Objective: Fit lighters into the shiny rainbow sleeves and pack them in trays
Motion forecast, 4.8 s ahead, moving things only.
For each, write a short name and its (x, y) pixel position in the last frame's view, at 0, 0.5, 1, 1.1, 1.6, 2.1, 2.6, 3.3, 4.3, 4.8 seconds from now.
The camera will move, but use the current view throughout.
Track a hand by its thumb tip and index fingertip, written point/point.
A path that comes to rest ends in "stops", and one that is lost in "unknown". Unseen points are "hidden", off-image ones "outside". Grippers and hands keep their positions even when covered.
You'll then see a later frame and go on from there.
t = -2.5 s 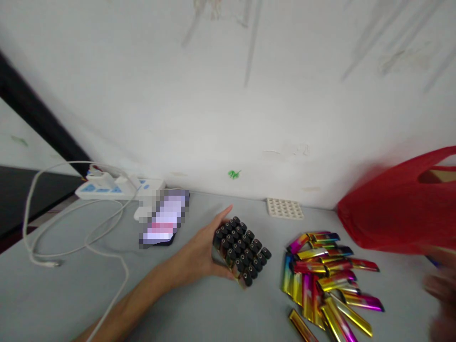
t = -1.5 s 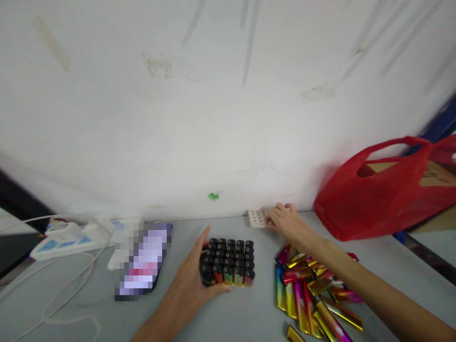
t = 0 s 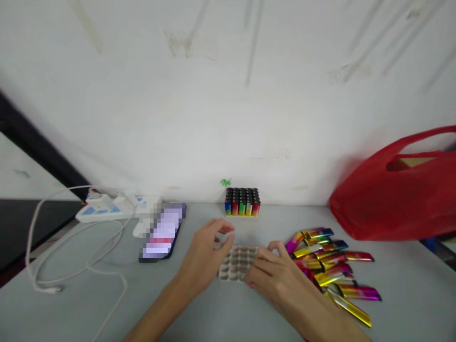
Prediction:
white slotted plastic tray: (239, 263) (244, 262) (241, 271) (242, 273) (245, 281) (248, 284) stops
blue-green-gold lighter: (284, 273) (284, 273) (284, 273) (283, 275) (275, 270) (275, 265) (277, 265) (289, 259) stops
left hand: (231, 236)/(235, 235) (238, 253)/(234, 237) (242, 258)/(245, 239) (244, 262)/(247, 240) (247, 274)/(252, 244) (247, 276)/(250, 243) (249, 281)/(252, 246) (250, 278)/(252, 247) (249, 274)/(253, 247) (248, 268)/(253, 247)
right hand: (247, 280)/(249, 290) (266, 256)/(260, 259) (282, 268)/(279, 263) (287, 277)/(282, 269) (272, 284)/(268, 260) (273, 270)/(273, 266) (277, 262)/(272, 267) (283, 238)/(273, 255) (282, 239)/(282, 270) (284, 238)/(287, 272)

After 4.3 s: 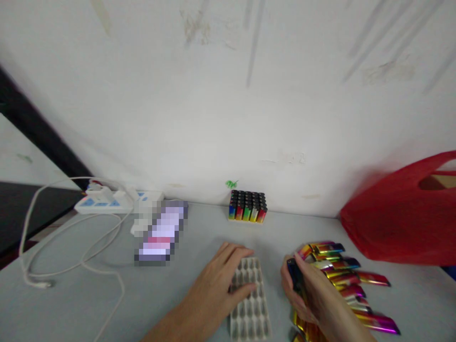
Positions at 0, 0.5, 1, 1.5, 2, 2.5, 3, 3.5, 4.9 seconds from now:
blue-green-gold lighter: (297, 278) (298, 278) (300, 278) (305, 263) (309, 271) (306, 276) (307, 278) (308, 272) (257, 272)
left hand: (251, 287)/(257, 258) (250, 280)/(257, 257) (247, 281)/(255, 257) (242, 278)/(247, 243) (243, 277)/(244, 238) (241, 277)/(244, 238) (241, 278)/(244, 238) (241, 278)/(245, 238) (245, 276)/(244, 242)
right hand: (291, 253)/(288, 287) (292, 252)/(293, 290) (297, 254)/(296, 294) (306, 244)/(292, 251) (313, 255)/(307, 286) (304, 255)/(308, 293) (303, 258)/(309, 296) (308, 252)/(311, 290) (259, 263)/(254, 264)

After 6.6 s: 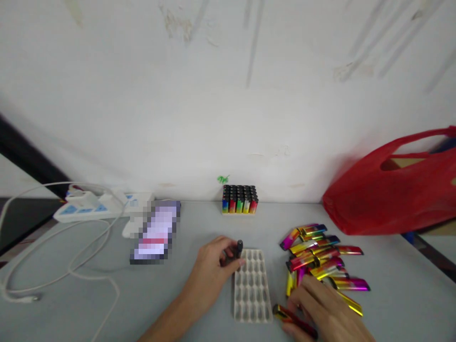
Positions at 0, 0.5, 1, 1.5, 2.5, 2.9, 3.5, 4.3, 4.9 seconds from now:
red-gold lighter: (294, 320) (267, 236) (269, 242) (268, 247) (277, 248) (278, 244) (279, 243) (281, 243) (262, 244)
right hand: (291, 315)/(291, 314) (255, 232)/(259, 236) (261, 233)/(259, 253) (265, 232)/(263, 252) (274, 236)/(282, 264) (280, 230)/(283, 260) (282, 230)/(284, 259) (284, 227)/(278, 253) (264, 239)/(253, 243)

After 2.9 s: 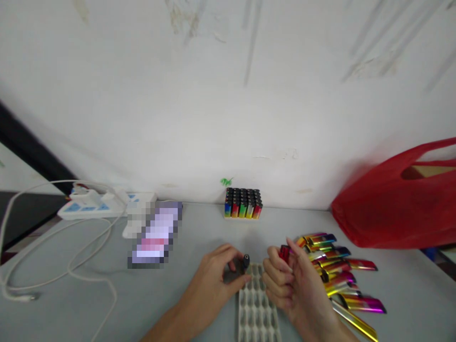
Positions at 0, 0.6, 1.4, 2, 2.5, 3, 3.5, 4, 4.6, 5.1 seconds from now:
red-gold lighter: (284, 257) (285, 257) (288, 257) (267, 257) (254, 263) stops
magenta-gold lighter: (297, 247) (297, 247) (297, 247) (297, 247) (297, 247) (297, 247) (282, 245) (272, 244) (266, 252) (277, 257)
right hand: (286, 241)/(289, 274) (289, 241)/(290, 273) (291, 239)/(284, 266) (268, 249)/(256, 253) (251, 265)/(248, 261) (245, 274)/(245, 263) (283, 250)/(282, 238) (279, 261)/(261, 244) (272, 255)/(259, 248) (268, 258)/(265, 252)

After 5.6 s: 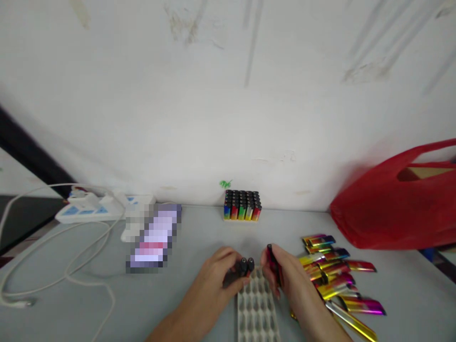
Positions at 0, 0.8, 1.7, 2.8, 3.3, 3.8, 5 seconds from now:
magenta-gold lighter: (279, 261) (283, 264) (280, 265) hidden (263, 262) (259, 264) (259, 265)

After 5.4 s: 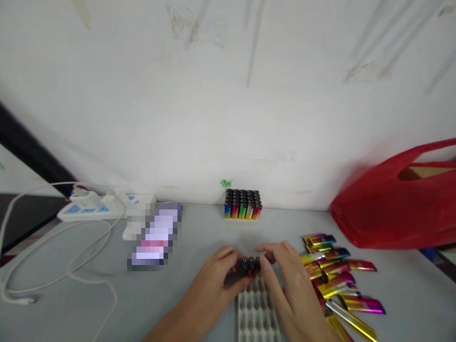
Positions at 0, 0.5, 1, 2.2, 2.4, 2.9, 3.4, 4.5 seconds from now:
blue-gold lighter: (323, 239) (295, 238) (272, 237) (265, 248) (277, 248) (286, 256) (288, 254) (288, 260)
right hand: (264, 261)/(258, 255) (291, 242)/(309, 233) (270, 257)/(261, 249) (275, 260)/(261, 249) (275, 254)/(267, 254) (287, 235)/(276, 260) (292, 234)/(281, 264) (290, 241)/(290, 276)

